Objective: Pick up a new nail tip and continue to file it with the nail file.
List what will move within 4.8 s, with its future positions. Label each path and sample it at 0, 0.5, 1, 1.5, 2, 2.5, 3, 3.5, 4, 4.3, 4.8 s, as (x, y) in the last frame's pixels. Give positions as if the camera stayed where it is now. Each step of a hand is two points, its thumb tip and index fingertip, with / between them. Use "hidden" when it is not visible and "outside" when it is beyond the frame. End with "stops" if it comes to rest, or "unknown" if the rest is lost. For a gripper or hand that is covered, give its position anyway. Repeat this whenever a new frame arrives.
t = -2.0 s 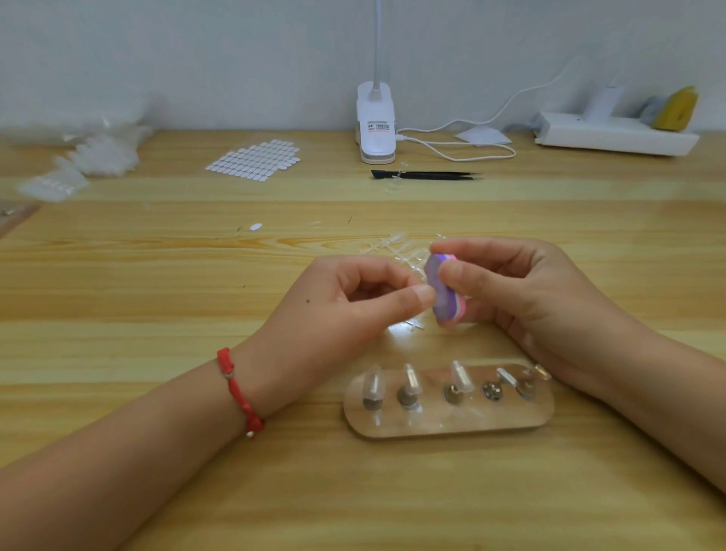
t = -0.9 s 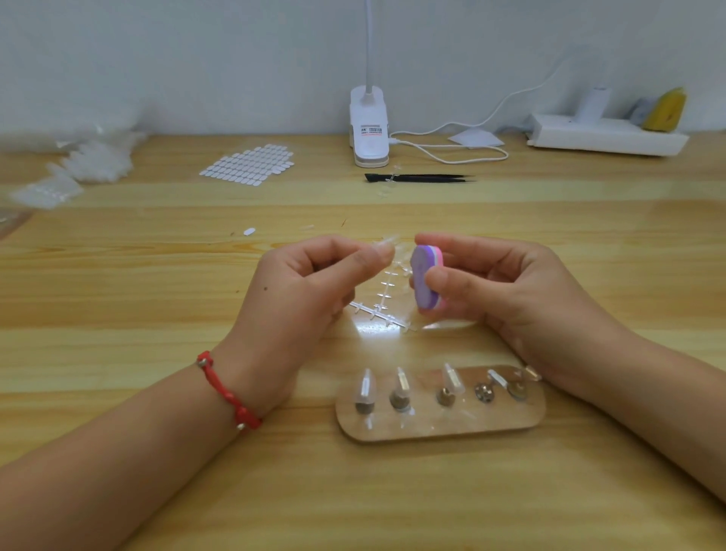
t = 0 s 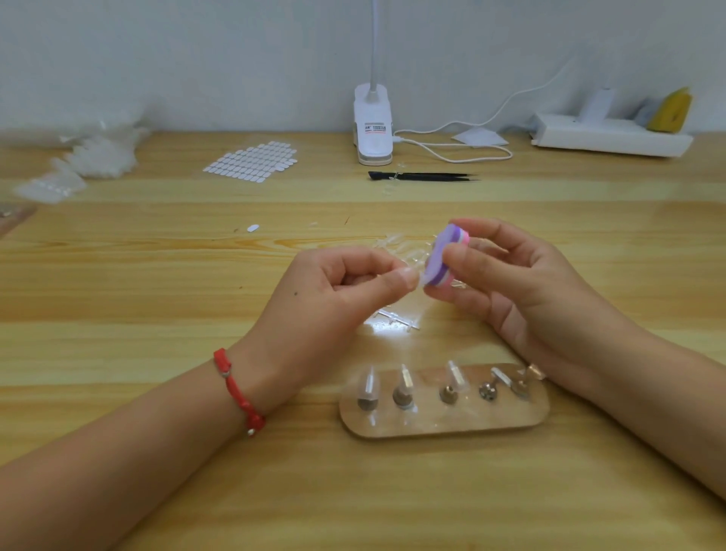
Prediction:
purple and pink nail file: (445, 256) (445, 255) (432, 278) (428, 285) (432, 272) (433, 288) (420, 299) (419, 294) (424, 288) (429, 280) (462, 275)
clear nail tip: (419, 272) (426, 270) (424, 265) (413, 261) (419, 279) (404, 260) (407, 253) (407, 253) (405, 264) (416, 268) (416, 251)
left hand: (415, 270)/(416, 287) (424, 271)/(426, 282) (425, 268)/(422, 282) (415, 267)/(413, 281) (417, 274)/(412, 290) (412, 266)/(407, 282) (412, 259)/(410, 276) (412, 260)/(411, 279) (425, 271)/(415, 295) (420, 265)/(418, 290) (421, 253)/(429, 264)
right hand: (454, 273)/(443, 240) (452, 272)/(439, 238) (440, 285)/(431, 245) (432, 293)/(413, 251) (442, 279)/(411, 244) (431, 296)/(407, 256) (427, 314)/(416, 275) (430, 295)/(435, 267) (430, 289)/(414, 251) (443, 278)/(418, 251) (419, 289)/(420, 285)

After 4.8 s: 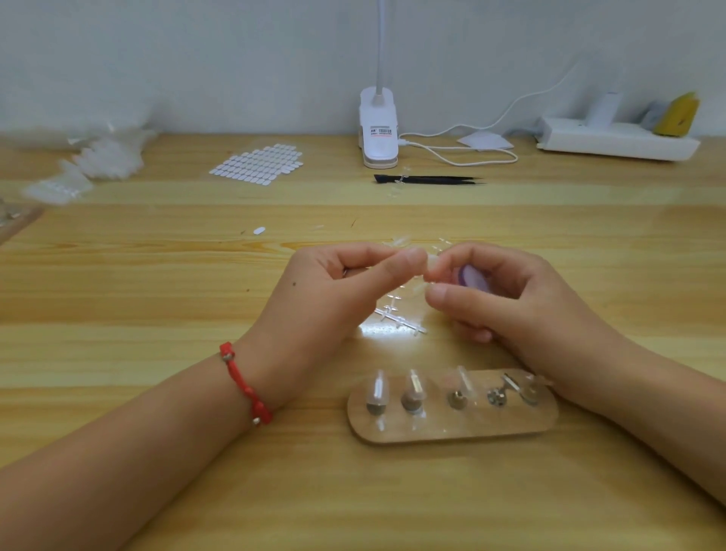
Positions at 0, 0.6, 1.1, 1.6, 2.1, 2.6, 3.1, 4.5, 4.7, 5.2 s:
purple and pink nail file: (472, 281) (505, 317) (507, 275) (507, 278) (505, 279) (504, 275) (507, 268) (510, 292) (484, 271) (497, 265)
oval nail display rack: (453, 408) (453, 408) (453, 408) (453, 408) (453, 408) (453, 408) (454, 396) (424, 413) stops
clear nail tip: (425, 256) (461, 289) (461, 280) (517, 379) (515, 383) (477, 381) stops
clear plastic strip of nail tips: hidden hidden hidden hidden hidden hidden hidden (413, 226) (435, 234) (456, 220)
left hand: (431, 258)/(438, 269) (473, 297)/(470, 269) (498, 310)/(478, 273) (556, 405)/(505, 371) (549, 404)/(507, 377) (566, 462)/(525, 336) (504, 413)/(475, 296) (412, 270)/(413, 272) (432, 285)/(428, 284) (428, 271)/(425, 278)
right hand: (428, 294)/(429, 290) (457, 307)/(470, 325) (472, 224)/(463, 255) (480, 226)/(450, 254) (478, 227)/(451, 253) (476, 222)/(455, 251) (487, 215)/(465, 239) (463, 257)/(439, 232) (439, 291)/(421, 249) (454, 287)/(451, 263)

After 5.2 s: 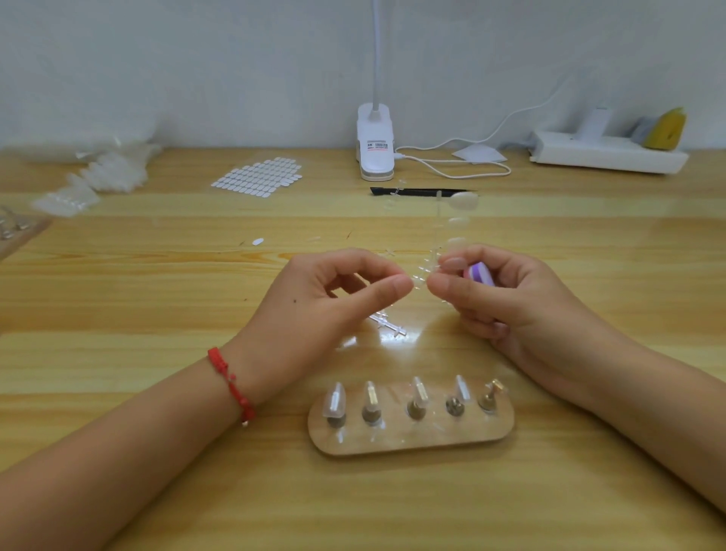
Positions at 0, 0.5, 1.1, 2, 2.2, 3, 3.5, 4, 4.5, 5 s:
purple and pink nail file: (481, 276) (479, 275) (436, 285) (425, 303) (426, 300) (418, 289) (414, 303) (417, 300) (420, 297) (415, 313)
clear nail tip: (411, 281) (410, 289) (395, 267) (414, 297) (417, 301) (411, 293) (403, 286) (411, 298) (409, 289) (411, 292)
clear plastic strip of nail tips: (441, 234) (441, 238) (373, 307) stops
left hand: (416, 282)/(414, 288) (428, 300)/(407, 304) (397, 269)/(393, 282) (411, 294)/(415, 307) (414, 299)/(414, 312) (406, 292)/(403, 305) (403, 289)/(400, 301) (409, 295)/(407, 310) (405, 283)/(404, 298) (415, 293)/(411, 304)
right hand: (440, 297)/(438, 274) (432, 294)/(436, 275) (443, 288)/(419, 236) (426, 311)/(408, 267) (430, 307)/(409, 266) (436, 300)/(409, 256) (432, 307)/(401, 263) (439, 305)/(404, 263) (434, 309)/(404, 266) (429, 320)/(396, 280)

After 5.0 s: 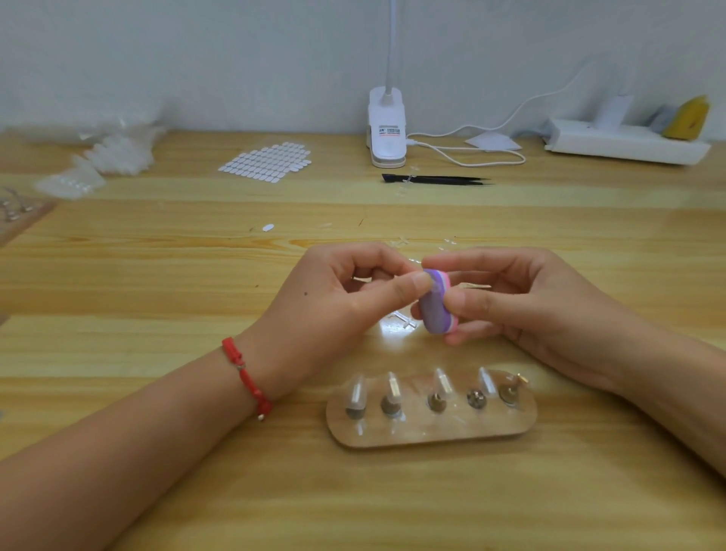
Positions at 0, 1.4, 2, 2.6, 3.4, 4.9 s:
purple and pink nail file: (437, 301) (444, 284) (440, 290) (438, 289) (444, 274) (559, 277)
clear nail tip: (432, 279) (430, 276) (415, 258) (400, 248) (428, 286) (475, 298)
left hand: (438, 281)/(431, 293) (443, 283)/(418, 291) (419, 258)/(406, 275) (401, 249)/(393, 266) (428, 286)/(427, 300) (436, 283)/(436, 296)
right hand: (453, 308)/(417, 267) (458, 291)/(429, 257) (454, 299)/(428, 261) (456, 295)/(427, 260) (461, 275)/(451, 249) (483, 325)/(460, 292)

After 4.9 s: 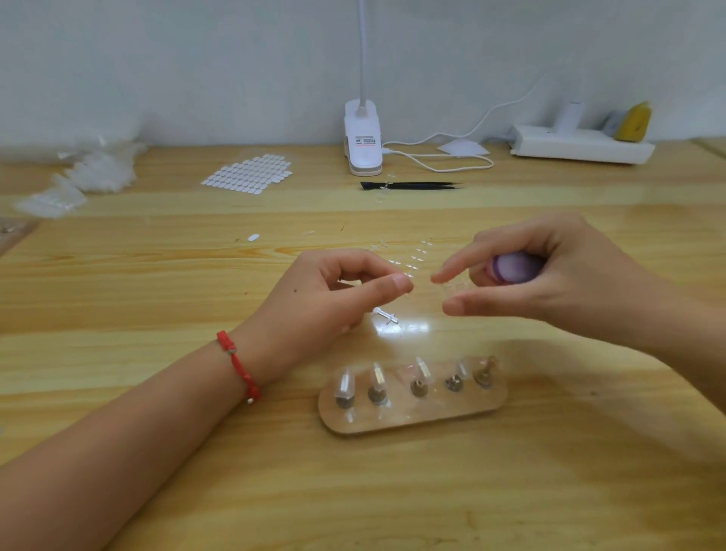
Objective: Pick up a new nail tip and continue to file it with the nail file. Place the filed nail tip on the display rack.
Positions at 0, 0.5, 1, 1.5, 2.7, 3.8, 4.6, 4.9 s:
purple and pink nail file: (514, 268) (582, 317) (607, 294) (693, 244) hidden (572, 261) hidden hidden
oval nail display rack: (414, 396) (414, 396) (414, 396) (505, 274) outside hidden hidden hidden
clear nail tip: (462, 369) (462, 369) (462, 369) (561, 239) hidden hidden hidden hidden
clear nail tip: (445, 291) (500, 358) (501, 364) (619, 230) hidden hidden hidden hidden
right hand: (452, 313)/(432, 286) (529, 385)/(491, 351) (557, 371)/(488, 259) (676, 204)/(670, 223) outside (517, 262)/(516, 275) unknown

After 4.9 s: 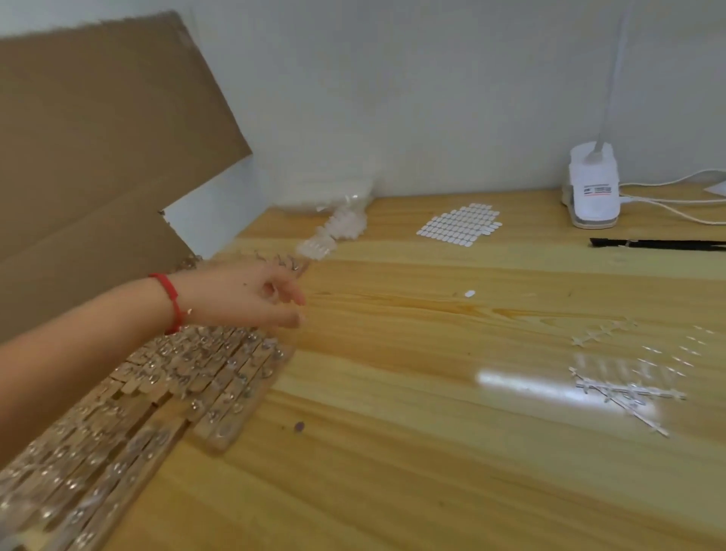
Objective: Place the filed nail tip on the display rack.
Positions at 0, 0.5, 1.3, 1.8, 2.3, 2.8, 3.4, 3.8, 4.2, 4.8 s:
rectangular cardboard nail rack: (244, 393) (271, 402) (325, 418) (706, 532) outside outside (724, 511) outside outside outside

